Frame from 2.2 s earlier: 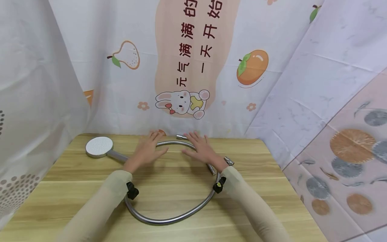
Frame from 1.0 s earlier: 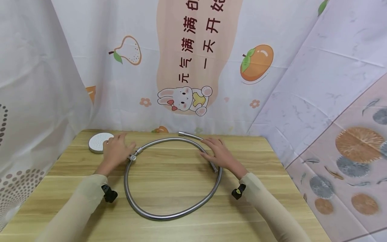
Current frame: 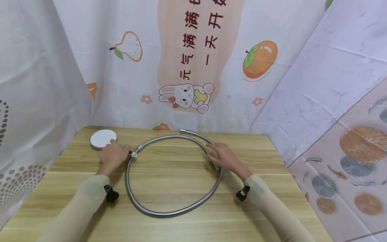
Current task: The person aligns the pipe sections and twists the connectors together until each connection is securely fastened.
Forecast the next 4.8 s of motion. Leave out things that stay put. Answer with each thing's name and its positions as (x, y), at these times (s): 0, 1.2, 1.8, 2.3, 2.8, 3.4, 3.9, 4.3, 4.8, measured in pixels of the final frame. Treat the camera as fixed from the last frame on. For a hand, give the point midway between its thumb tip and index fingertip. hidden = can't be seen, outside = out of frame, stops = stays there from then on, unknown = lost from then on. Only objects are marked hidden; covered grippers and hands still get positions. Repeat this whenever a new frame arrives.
chrome handheld shower head with white face: (106, 141) (114, 139) (114, 138) (114, 138) (114, 138) (118, 137) (120, 135) stops
left hand: (117, 147) (113, 151) (115, 153) (114, 153) (115, 155) (115, 153) (113, 152) stops
right hand: (205, 152) (210, 160) (212, 152) (213, 149) (210, 144) (207, 142) (207, 142) (207, 141) (202, 139)

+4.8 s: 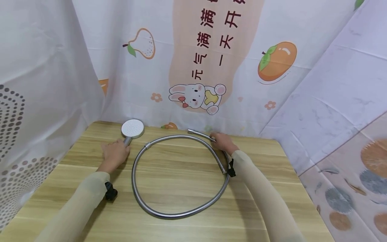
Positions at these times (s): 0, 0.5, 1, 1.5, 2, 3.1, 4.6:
chrome handheld shower head with white face: (131, 133) (132, 134) (135, 127) (152, 115) (160, 108) (169, 102) (151, 110)
left hand: (121, 148) (120, 147) (123, 145) (140, 134) (151, 127) (164, 119) (165, 119)
right hand: (210, 140) (211, 141) (215, 143) (219, 138) (221, 136) (205, 131) (200, 131)

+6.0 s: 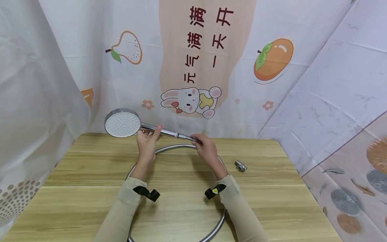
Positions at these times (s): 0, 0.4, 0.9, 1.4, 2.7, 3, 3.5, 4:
chrome handheld shower head with white face: (134, 125) (136, 123) (136, 120) (136, 119) stops
flexible silver metal shower hose: (131, 239) (131, 239) (123, 184) (121, 187) stops
right hand: (190, 140) (187, 141) (181, 144) (180, 143) (179, 142) (179, 140) (178, 143) (177, 144)

